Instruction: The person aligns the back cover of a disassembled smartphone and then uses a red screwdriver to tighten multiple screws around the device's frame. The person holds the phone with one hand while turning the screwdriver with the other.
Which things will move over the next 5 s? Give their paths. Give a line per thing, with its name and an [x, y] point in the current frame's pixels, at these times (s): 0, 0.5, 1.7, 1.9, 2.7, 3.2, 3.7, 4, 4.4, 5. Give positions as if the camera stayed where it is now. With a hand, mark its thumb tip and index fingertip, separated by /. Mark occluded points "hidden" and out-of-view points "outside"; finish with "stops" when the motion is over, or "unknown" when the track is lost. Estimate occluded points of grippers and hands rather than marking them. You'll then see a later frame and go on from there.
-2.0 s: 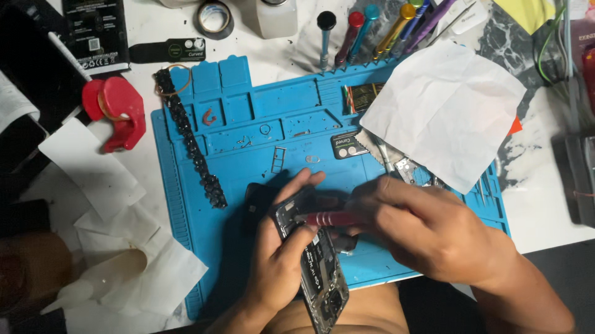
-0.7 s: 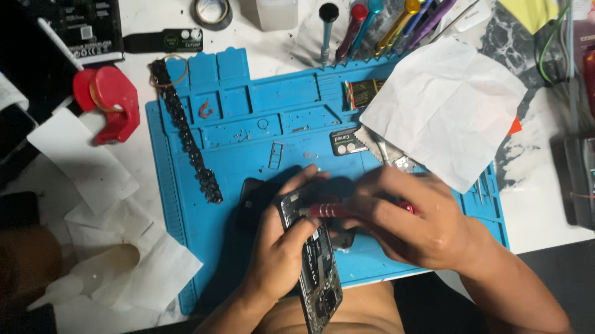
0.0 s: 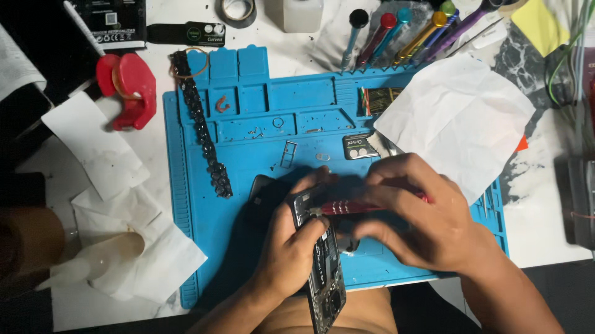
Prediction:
opened smartphone with exposed battery: [319, 261] [319, 258] [304, 255] [303, 256] [300, 254] [305, 262] [305, 259] stops
red precision screwdriver: [363, 205] [359, 207] [329, 133] [308, 103] [303, 86] [356, 149] [363, 144] [364, 144] [364, 145] [370, 142]
left hand: [327, 216]/[329, 172] [320, 216]/[329, 173] [303, 217]/[304, 169] [303, 219]/[300, 172] [301, 221]/[297, 172] [301, 233]/[319, 181] stops
right hand: [361, 235]/[362, 191] [354, 220]/[353, 202] [319, 155]/[325, 118] [298, 124]/[305, 64] [292, 96]/[310, 41] [355, 158]/[366, 103] [361, 152]/[376, 95] [362, 155]/[377, 96] [361, 155]/[377, 96] [364, 152]/[386, 94]

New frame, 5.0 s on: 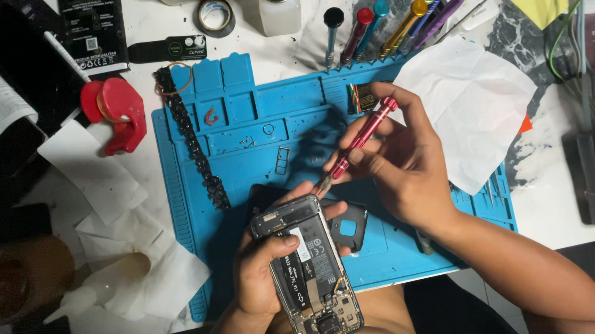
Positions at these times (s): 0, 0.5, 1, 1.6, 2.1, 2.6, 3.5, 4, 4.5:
red precision screwdriver: [358, 145] [355, 147] [358, 151] [351, 180] [364, 158] [364, 159] [357, 157] [359, 155] [350, 181]
left hand: [294, 241]/[309, 184] [293, 240]/[309, 184] [291, 238]/[305, 183] [298, 232]/[298, 181] [296, 237]/[303, 180] [294, 238]/[303, 182] [294, 243]/[304, 186] [294, 241]/[304, 184] [295, 230]/[298, 180]
right hand: [353, 155]/[370, 93] [350, 158]/[366, 95] [348, 168]/[376, 103] [336, 199]/[351, 161] [349, 174]/[384, 145] [350, 175]/[382, 148] [350, 166]/[371, 136] [350, 164]/[374, 137] [345, 194]/[348, 184]

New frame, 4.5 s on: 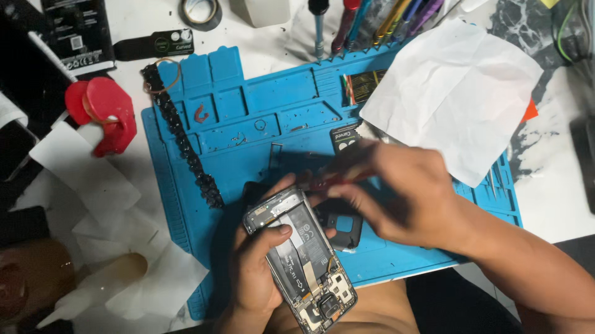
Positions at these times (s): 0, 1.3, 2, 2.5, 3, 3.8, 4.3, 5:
red precision screwdriver: [339, 178] [341, 179] [340, 174] [338, 178] [339, 179] [333, 183] [331, 187] [325, 183]
right hand: [334, 192]/[337, 181] [335, 191]/[335, 167] [328, 202]/[340, 154] [330, 200]/[343, 169] [331, 205]/[349, 169] [327, 190]/[357, 184] [333, 193]/[353, 191] [327, 192]/[318, 176]

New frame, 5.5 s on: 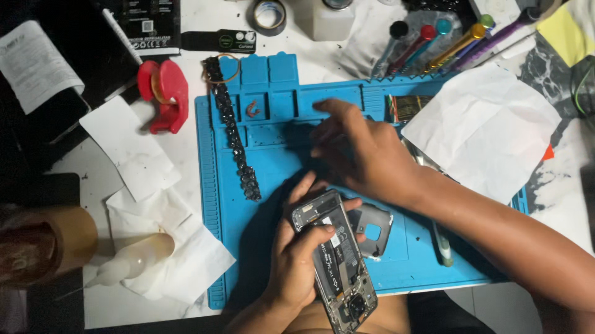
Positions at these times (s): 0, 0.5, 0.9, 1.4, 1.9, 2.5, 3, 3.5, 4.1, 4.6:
opened smartphone with exposed battery: [334, 262] [333, 261] [336, 260] [343, 267] [347, 268] [345, 266] [349, 262] [354, 262] [349, 267] [353, 275]
red precision screwdriver: [327, 142] [312, 97] [368, 121] [392, 139] [398, 139] [402, 140] [406, 143] [412, 146] [427, 143] [413, 145]
left hand: [333, 227]/[316, 174] [331, 227]/[313, 174] [336, 235]/[322, 172] [348, 246]/[343, 171] [348, 250]/[350, 169] [345, 245]/[348, 181] [353, 248]/[359, 191] [356, 247]/[360, 193] [343, 252]/[351, 187] [350, 260]/[346, 178]
right hand: [319, 153]/[320, 109] [296, 115]/[313, 66] [355, 132]/[374, 84] [380, 157]/[403, 103] [387, 153]/[411, 101] [389, 157]/[415, 100] [390, 160]/[417, 102] [393, 164]/[425, 106] [407, 162]/[452, 103] [397, 163]/[425, 99]

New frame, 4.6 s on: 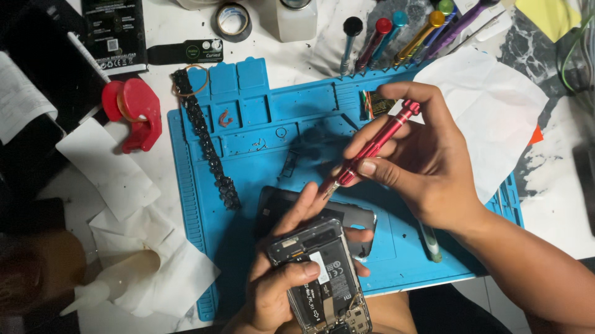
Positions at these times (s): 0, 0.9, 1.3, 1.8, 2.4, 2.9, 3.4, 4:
opened smartphone with exposed battery: [319, 286] [315, 289] [310, 295] [316, 293] [316, 296] [317, 296] [315, 294] [315, 281]
red precision screwdriver: [374, 147] [378, 152] [381, 160] [380, 157] [386, 159] [380, 150] [382, 157] [402, 173]
left hand: [315, 271]/[312, 186] [310, 268]/[327, 188] [304, 271]/[320, 186] [312, 274]/[324, 186] [312, 277]/[315, 187] [314, 277]/[310, 184] [309, 276]/[310, 182] [305, 258]/[305, 178]
right hand: [359, 166]/[381, 98] [362, 175]/[391, 106] [372, 179]/[407, 130] [370, 179]/[402, 127] [372, 180]/[414, 127] [369, 170]/[400, 106] [368, 178]/[406, 115] [378, 199]/[435, 119]

